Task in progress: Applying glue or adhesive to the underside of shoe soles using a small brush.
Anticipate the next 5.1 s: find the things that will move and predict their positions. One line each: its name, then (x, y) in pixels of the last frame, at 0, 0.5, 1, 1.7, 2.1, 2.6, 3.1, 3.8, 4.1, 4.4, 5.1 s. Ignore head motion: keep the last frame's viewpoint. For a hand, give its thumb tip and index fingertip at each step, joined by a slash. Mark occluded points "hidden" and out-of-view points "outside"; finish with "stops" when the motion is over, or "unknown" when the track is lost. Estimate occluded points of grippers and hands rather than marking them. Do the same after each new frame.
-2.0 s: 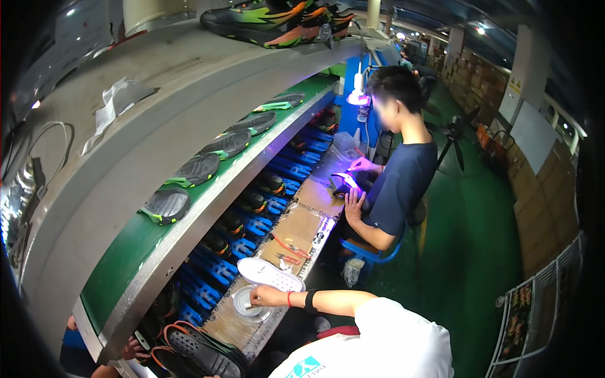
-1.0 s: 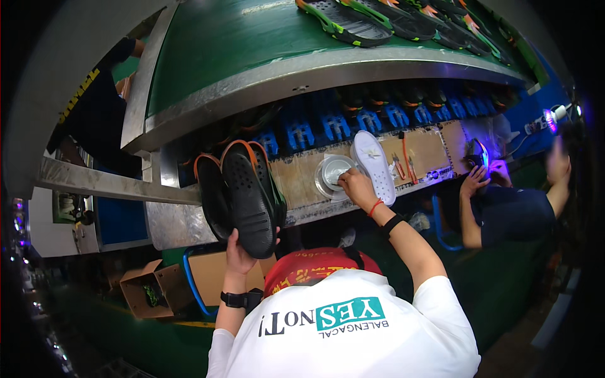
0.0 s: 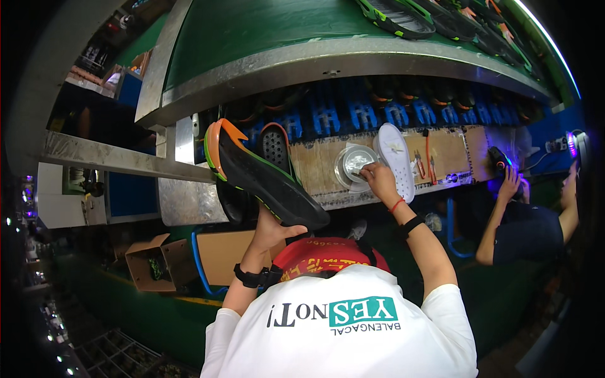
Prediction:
small glue brush with white tip: (357, 171) (363, 179) (329, 193) (327, 205) (324, 218) (335, 193) (337, 182) (326, 216) (332, 191) (326, 176) (323, 178)
black sole with orange-green trim: (265, 178) (260, 183) (265, 234) (283, 249) (282, 250) (278, 255) (266, 253) (276, 255) (262, 187) (274, 159) (284, 157)
left hand: (305, 230)/(283, 187) (308, 231)/(290, 194) (276, 206)/(294, 175) (254, 196)/(280, 172) (254, 192)/(284, 171) (252, 191)/(286, 172) (249, 183)/(282, 169) (247, 195)/(279, 172) (298, 214)/(281, 166) (301, 225)/(261, 161) (313, 233)/(270, 161)
right hand: (363, 172)/(363, 172) (364, 173)/(364, 173) (345, 196)/(345, 188) (343, 201)/(342, 196) (339, 208)/(336, 205) (350, 192)/(348, 186) (353, 182)/(353, 175) (342, 210)/(341, 206) (349, 188)/(345, 186) (346, 176)/(345, 169) (341, 176)/(341, 169)

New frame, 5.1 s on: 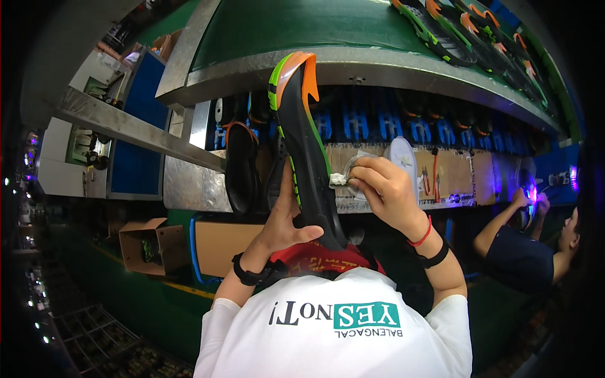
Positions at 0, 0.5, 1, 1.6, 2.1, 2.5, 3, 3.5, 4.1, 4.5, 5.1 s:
small glue brush with white tip: (339, 180) (396, 167) (460, 171) (380, 175) (362, 179) (361, 182) (366, 185) (334, 185) (327, 204) (339, 187) (340, 176)
black sole with orange-green trim: (304, 153) (351, 131) hidden hidden hidden hidden hidden hidden hidden hidden hidden
black sole with orange-green trim: (277, 175) (277, 175) (285, 161) (289, 153) (285, 168) (274, 163) (280, 162) (281, 205) (288, 225) (283, 226) (279, 229)
left hand: (324, 231)/(289, 156) (351, 194)/(336, 133) (469, 40)/(455, 24) (304, 183)/(289, 168) (266, 189)/(258, 186) (255, 172)/(285, 175) (301, 201)/(295, 175) (322, 213)/(318, 172) (298, 178)/(291, 159) (269, 173)/(294, 163) (268, 185)/(288, 168)
right hand: (357, 180)/(358, 173) (414, 173)/(415, 168) (468, 182)/(467, 176) (388, 176)/(389, 174) (367, 181)/(369, 180) (367, 183)/(368, 182) (369, 180)/(370, 181) (347, 189)/(347, 182) (340, 199)/(340, 196) (351, 188)/(350, 183) (352, 179)/(352, 173)

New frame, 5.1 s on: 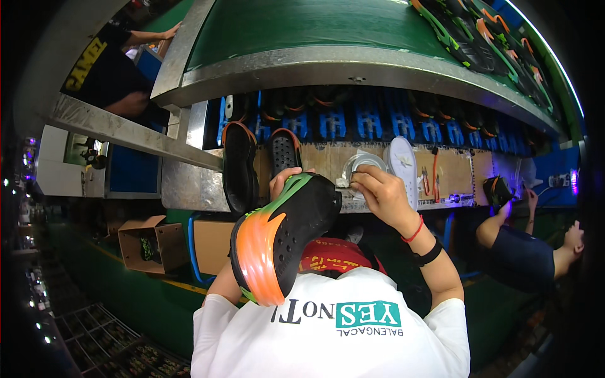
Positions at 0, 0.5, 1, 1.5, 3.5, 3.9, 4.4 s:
small glue brush with white tip: (344, 182) (329, 210) (337, 178) (337, 176) (378, 180) (373, 177) (361, 176)
black sole with orange-green trim: (282, 232) (288, 236) (295, 152) (310, 155) hidden (407, 9) (407, 9)
black sole with orange-green trim: (239, 167) (239, 167) (239, 167) (239, 167) (239, 167) (240, 166) (258, 167)
left hand: (271, 190)/(291, 172) (267, 187)/(288, 169) (306, 223)/(280, 156) (313, 220)/(289, 154) (257, 152)/(239, 148) (224, 171)/(214, 171) (237, 183)/(235, 168)
right hand: (357, 185)/(357, 179) (344, 208)/(343, 203) (355, 178)/(355, 174) (350, 178)/(352, 172) (389, 182)/(388, 179) (379, 178)/(378, 178) (366, 179)/(367, 178)

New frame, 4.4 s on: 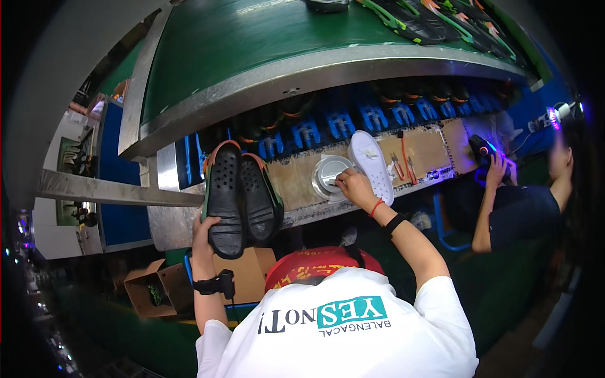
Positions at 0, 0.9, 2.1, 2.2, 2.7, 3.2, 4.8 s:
small glue brush with white tip: (332, 181) (329, 178) (301, 204) (298, 203) (291, 192) (293, 207) (318, 179)
black sole with orange-green trim: (224, 200) (236, 186) (228, 176) (227, 177) (233, 181) (227, 250) (233, 181)
left hand: (213, 218)/(209, 203) (282, 237)/(263, 197) (295, 244)/(236, 182) (294, 243)/(230, 182) (293, 247)/(231, 180) (239, 232)/(255, 193) (281, 220)/(253, 181)
right hand: (337, 182)/(338, 182) (337, 180)/(336, 179) (317, 200)/(312, 195) (315, 200)/(311, 195) (307, 193)/(304, 184) (309, 200)/(308, 195) (332, 179)/(328, 175)

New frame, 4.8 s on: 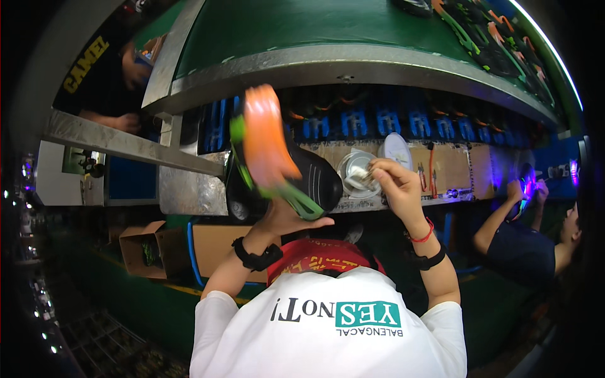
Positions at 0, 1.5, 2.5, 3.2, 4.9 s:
small glue brush with white tip: (358, 176) (357, 185) (328, 189) (316, 209) (322, 192)
black sole with orange-green trim: hidden (278, 179) (268, 208) (279, 231) (268, 174)
left hand: (312, 210)/(292, 164) (261, 199)/(269, 194) (317, 222)/(307, 171) (282, 191)/(288, 165) (306, 217)/(290, 162)
right hand: (373, 179)/(369, 174) (361, 184)/(363, 183) (341, 192)/(340, 185) (331, 202)/(330, 198) (339, 186)/(336, 183)

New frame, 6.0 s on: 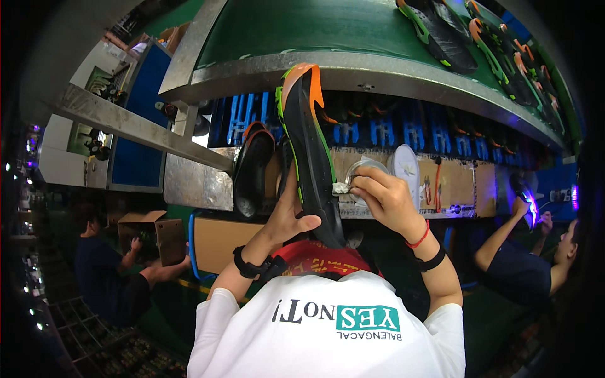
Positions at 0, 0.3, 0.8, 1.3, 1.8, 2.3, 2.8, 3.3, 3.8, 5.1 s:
small glue brush with white tip: (341, 188) (361, 186) (423, 184) (373, 192) (364, 187) (363, 190) (351, 185) (331, 198) (333, 202) (326, 198)
black sole with orange-green trim: (310, 156) (327, 149) (391, 33) (379, 15) stops
black sole with orange-green trim: (252, 170) (252, 170) (252, 170) (252, 160) (250, 174) (257, 169) (276, 162) (276, 160) (276, 155) (261, 214)
left hand: (321, 221)/(299, 155) (332, 215)/(309, 146) (358, 11)/(396, 23) (257, 180)/(243, 172) (230, 187)/(227, 187) (235, 183)/(265, 176) (301, 222)/(289, 175) (311, 232)/(309, 189) (311, 230)/(306, 184) (269, 190)/(296, 170)
right hand: (359, 189)/(359, 183) (377, 187)/(378, 181) (433, 185)/(431, 182) (381, 192)/(383, 191) (368, 186)/(370, 186) (368, 188)/(370, 188) (362, 185)/(361, 182) (345, 201)/(344, 194) (345, 201)/(345, 196) (344, 195)/(343, 189)

